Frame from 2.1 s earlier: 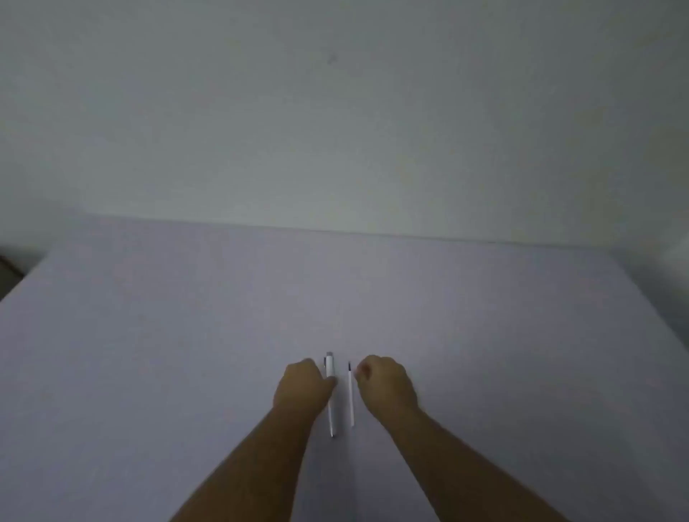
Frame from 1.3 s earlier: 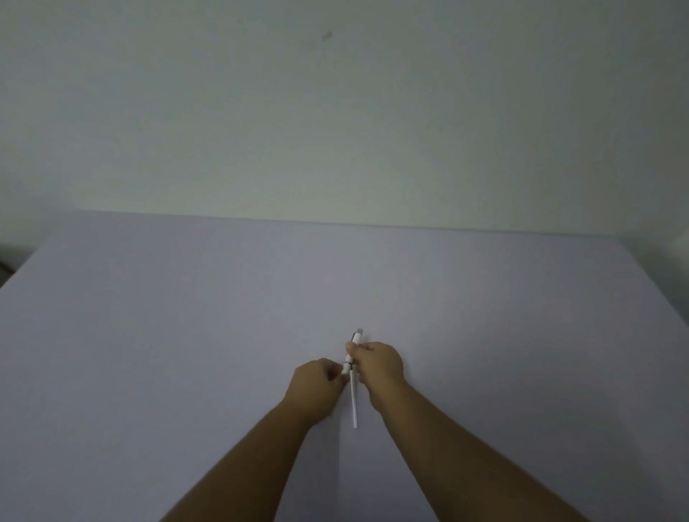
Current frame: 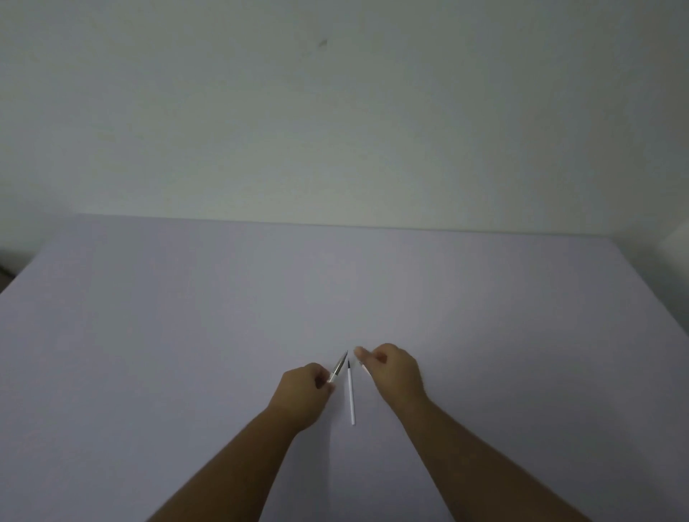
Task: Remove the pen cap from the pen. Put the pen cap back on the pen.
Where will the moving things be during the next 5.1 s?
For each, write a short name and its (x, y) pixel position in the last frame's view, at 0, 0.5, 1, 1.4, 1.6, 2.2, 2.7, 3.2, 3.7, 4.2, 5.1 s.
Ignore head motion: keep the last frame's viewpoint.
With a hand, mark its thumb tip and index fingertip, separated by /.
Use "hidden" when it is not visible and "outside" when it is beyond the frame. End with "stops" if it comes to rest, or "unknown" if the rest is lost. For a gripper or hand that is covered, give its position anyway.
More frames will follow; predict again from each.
white pen barrel: (329, 382) (340, 373) (337, 375) (337, 372) (338, 371) (336, 371) (335, 371) (340, 366) (325, 383) (327, 392) (334, 389)
silver pen tip section: (340, 364) (351, 362) (351, 362) (349, 359) (348, 359) (347, 359) (350, 358) (358, 343) (366, 386) (366, 391) (366, 401)
clear refill with dark ink: hidden hidden hidden hidden hidden hidden hidden hidden (335, 372) (336, 382) (380, 405)
left hand: (330, 379)/(328, 382) (336, 367)/(341, 376) (334, 367)/(334, 370) (334, 364)/(334, 366) (335, 362)/(334, 365) (333, 361)/(332, 367) (333, 364)/(332, 369) (338, 365)/(345, 360) (323, 381)/(332, 374) (327, 390)/(334, 381) (335, 387)/(334, 373)
right hand: (356, 348)/(371, 364) (349, 346)/(350, 360) (347, 355)/(345, 357) (347, 349)/(350, 358) (349, 346)/(349, 353) (348, 342)/(350, 355) (348, 354)/(344, 350) (360, 340)/(351, 330) (366, 379)/(361, 373) (369, 392)/(366, 388) (373, 384)/(373, 385)

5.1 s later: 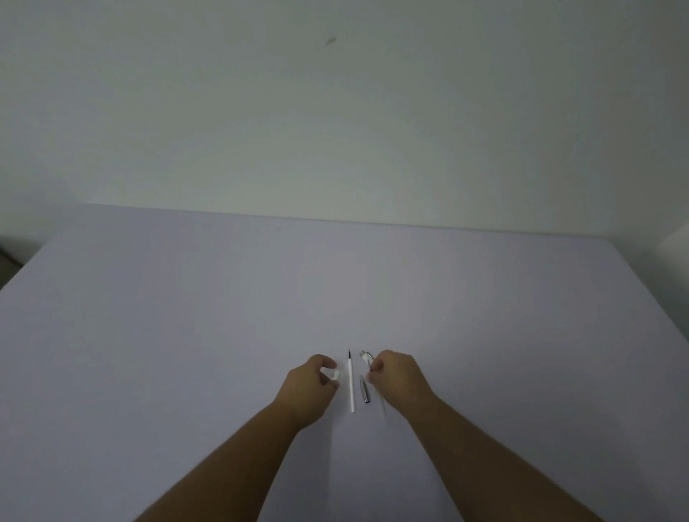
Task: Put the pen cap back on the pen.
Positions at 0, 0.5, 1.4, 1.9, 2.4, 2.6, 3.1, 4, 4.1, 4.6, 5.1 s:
silver pen tip section: (364, 390) (364, 390) (364, 390) (364, 390) hidden hidden hidden (351, 348) (346, 354) stops
white ink refill: (351, 382) (351, 382) (340, 343) (347, 346) (334, 353) (333, 354) (334, 357) (340, 366) (338, 370) hidden hidden
clear refill with dark ink: (378, 390) (363, 376) (373, 391) (379, 403) stops
left hand: (335, 375)/(334, 362) (329, 380)/(328, 370) (325, 376)/(321, 371) (337, 375)/(334, 370) (332, 373)/(331, 366) (329, 372)/(332, 354) (329, 375)/(333, 358) (337, 380)/(342, 365) (338, 378)/(339, 360) (337, 375)/(335, 373) (334, 373)/(331, 370)
right hand: (371, 373)/(372, 375) (373, 369)/(373, 363) (348, 333)/(344, 343) (353, 337)/(352, 346) (360, 373)/(367, 375) (354, 379)/(360, 376) (368, 380)/(366, 377) (357, 330)/(356, 334) (351, 338)/(350, 340) (338, 340)/(351, 352) (339, 338)/(340, 348)

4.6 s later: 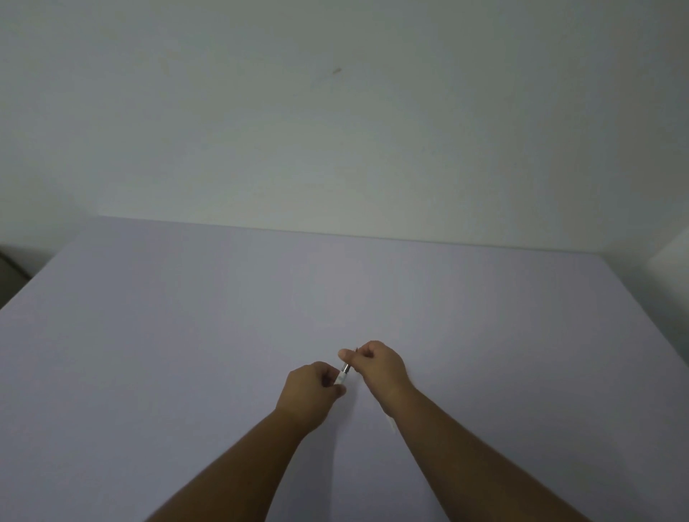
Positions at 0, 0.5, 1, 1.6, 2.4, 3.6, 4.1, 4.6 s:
white pen barrel: (338, 382) (336, 379) (341, 377) (342, 379) (346, 378) (330, 396) stops
white pen cap: (369, 369) (369, 369) (369, 369) hidden hidden (369, 366) (372, 358) (367, 332)
right hand: (342, 347)/(355, 360) (343, 346)/(345, 355) (345, 344)/(353, 360) (345, 353)/(347, 359) (347, 349)/(358, 363) (378, 368)/(375, 369) (380, 358)/(375, 358) (367, 336)/(361, 327)

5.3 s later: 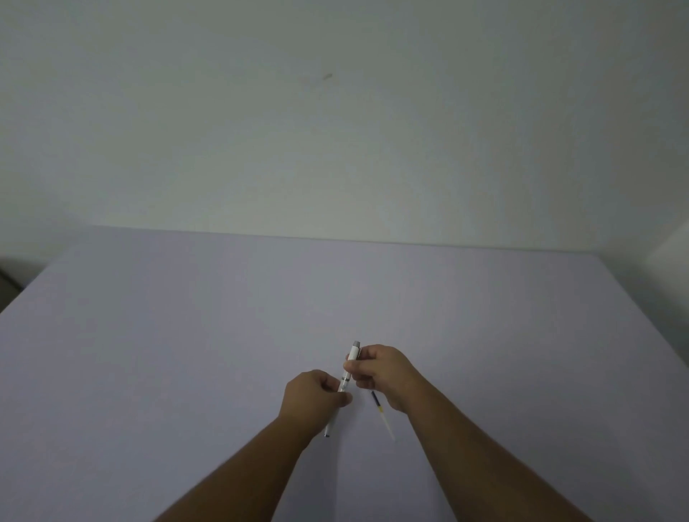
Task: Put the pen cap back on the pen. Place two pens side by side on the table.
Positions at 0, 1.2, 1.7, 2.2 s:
white pen barrel: (336, 409) (343, 418) stops
white pen cap: (351, 360) (349, 374) stops
clear refill with dark ink: (381, 411) (373, 395) (369, 400) (369, 399)
right hand: (345, 365)/(345, 361) (380, 395)/(381, 394) (366, 391)/(371, 397) (366, 392)/(372, 399)

